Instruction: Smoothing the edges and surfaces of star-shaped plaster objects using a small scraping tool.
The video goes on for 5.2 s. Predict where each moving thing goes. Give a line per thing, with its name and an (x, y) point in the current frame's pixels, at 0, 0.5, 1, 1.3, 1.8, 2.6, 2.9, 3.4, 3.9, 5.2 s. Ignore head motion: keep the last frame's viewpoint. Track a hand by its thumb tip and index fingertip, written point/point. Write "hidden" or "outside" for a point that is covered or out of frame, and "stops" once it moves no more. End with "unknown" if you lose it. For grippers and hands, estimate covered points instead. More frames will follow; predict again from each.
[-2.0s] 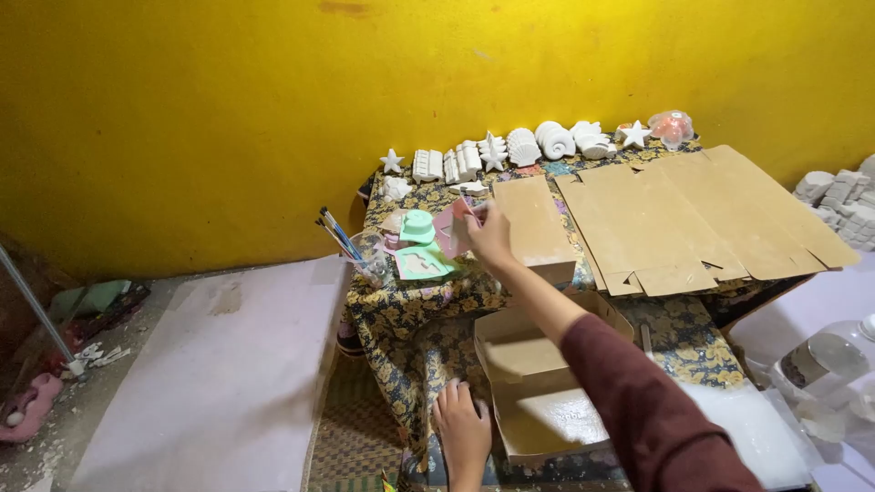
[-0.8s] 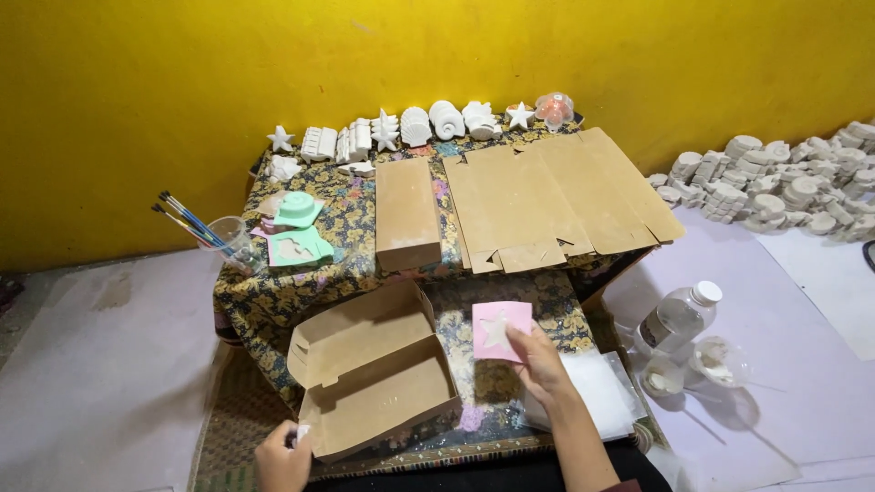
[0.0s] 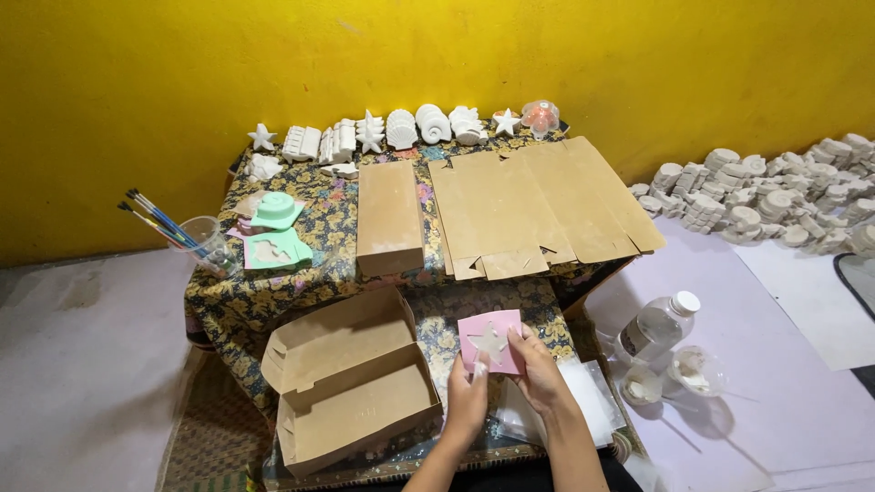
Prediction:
right hand: (508, 332)/(499, 324) (494, 348)/(490, 347) (504, 347)/(500, 339) (507, 344)/(507, 340) (508, 344)/(506, 339) (512, 343)/(507, 340) (510, 343)/(507, 336) (511, 341)/(507, 334) (507, 346)/(500, 341) (503, 347)/(508, 348)

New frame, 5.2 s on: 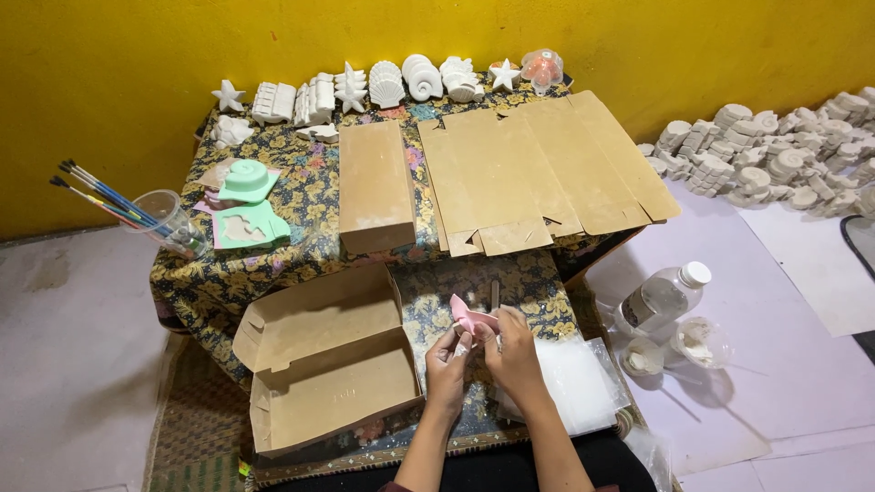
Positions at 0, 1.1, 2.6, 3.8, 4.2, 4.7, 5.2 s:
pink silicone star mold: (473, 318) (469, 311) (491, 316) (516, 324) (493, 343) (484, 340) (482, 331)
white plaster star: (461, 336) (454, 329) (458, 333) (512, 386) stops
left hand: (471, 334)/(474, 319) (466, 335)/(471, 329) (454, 339)/(452, 336) (468, 356)/(443, 316) (486, 357)/(489, 325) (453, 345)/(447, 354) (467, 341)/(460, 334)
right hand: (483, 327)/(487, 328) (472, 327)/(475, 326) (505, 309)/(515, 314) (531, 333)/(507, 299) (504, 355)/(497, 335) (488, 340)/(490, 331) (479, 341)/(483, 319)

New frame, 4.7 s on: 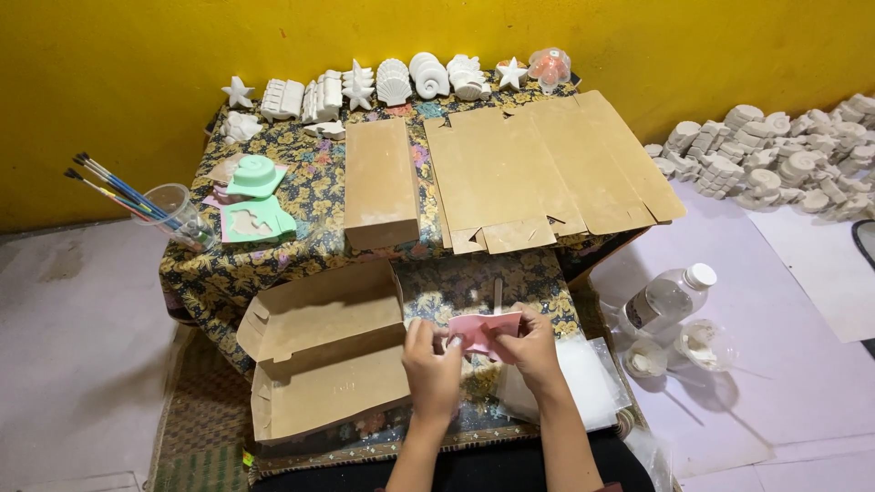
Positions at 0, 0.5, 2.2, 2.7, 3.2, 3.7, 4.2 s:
pink silicone star mold: (483, 332) (480, 323) (490, 258) (427, 105) (387, 156) (234, 176) (234, 176)
left hand: (454, 339)/(448, 348) (468, 335)/(461, 328) (575, 420)/(576, 410) unknown
right hand: (489, 335)/(491, 326) (480, 335)/(484, 314) (542, 266)/(519, 229) (435, 117)/(434, 109) (407, 168)/(402, 150) (513, 345)/(513, 310) (466, 360)/(472, 325)

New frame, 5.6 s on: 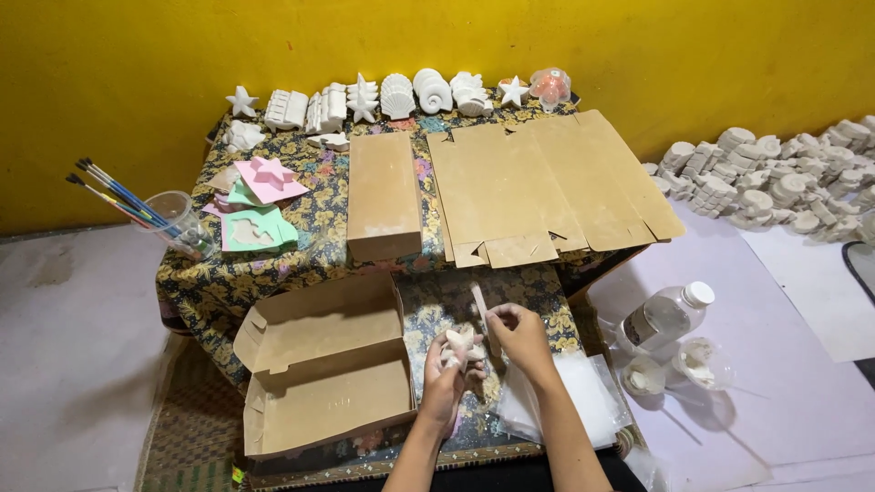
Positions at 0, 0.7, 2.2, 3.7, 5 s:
small flat scraping stick: (481, 309) (514, 290) (512, 286) (500, 287) (488, 304)
left hand: (465, 350)/(460, 331) (458, 344)/(462, 336) (468, 350)/(459, 334) (456, 345)/(458, 323) (438, 337)/(471, 327)
right hand: (487, 316)/(486, 317) (528, 309)/(531, 302) (530, 301)/(530, 296) (508, 310)/(511, 313) (501, 345)/(499, 336)

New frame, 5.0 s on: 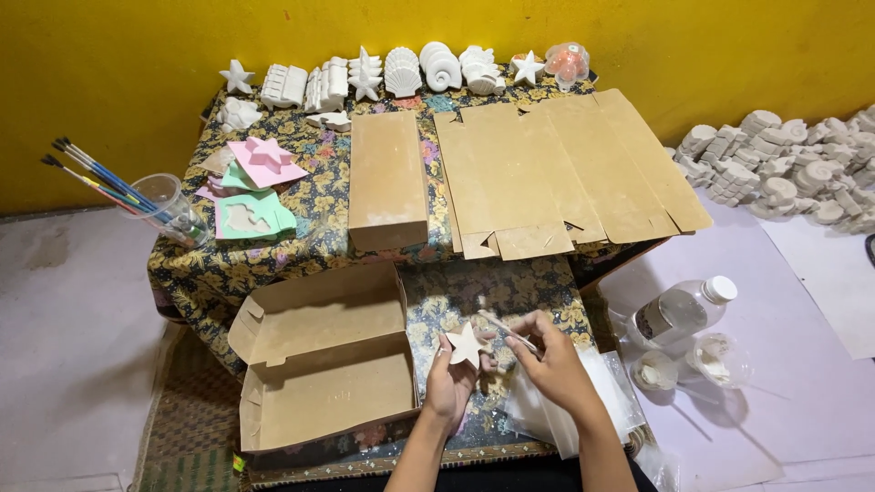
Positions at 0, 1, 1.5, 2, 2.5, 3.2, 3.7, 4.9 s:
white plaster star: (466, 346) (465, 349) (466, 350) (466, 352) (467, 348) (467, 351) (467, 350) (480, 360)
small flat scraping stick: (509, 331) (481, 339) (479, 342) (480, 343) (488, 337) (490, 339) (492, 339) (497, 343)
left hand: (443, 334)/(477, 323) (445, 334)/(479, 326) (448, 337)/(476, 335) (445, 335)/(476, 325) (445, 334)/(480, 330) (445, 337)/(477, 327) (444, 334)/(482, 334) (467, 337)/(494, 355)
right hand: (509, 343)/(506, 333) (488, 350)/(490, 355) (485, 349)/(483, 357) (487, 348)/(486, 357) (490, 345)/(496, 358) (495, 346)/(501, 358) (499, 347)/(504, 358) (478, 371)/(489, 340)

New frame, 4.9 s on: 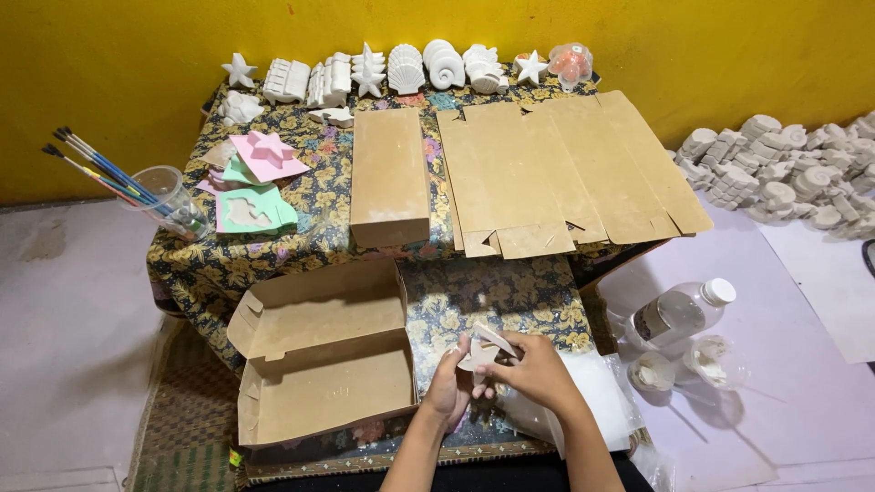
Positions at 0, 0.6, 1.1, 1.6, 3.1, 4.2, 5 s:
white plaster star: (479, 357) (472, 340) stops
small flat scraping stick: (496, 340) (503, 323) (495, 332) (494, 330) (502, 361) (487, 335) (491, 342)
left hand: (466, 334)/(493, 352) (471, 337)/(475, 323) (469, 340)/(472, 318) (465, 336)/(469, 314) (471, 340)/(474, 319) (478, 340)/(481, 333) (474, 337)/(480, 333)
right hand: (477, 368)/(488, 337) (505, 329)/(497, 328) (501, 341)/(511, 353) (502, 341)/(508, 352) (505, 363)/(507, 366) (492, 339)/(495, 344) (496, 343)/(498, 351)

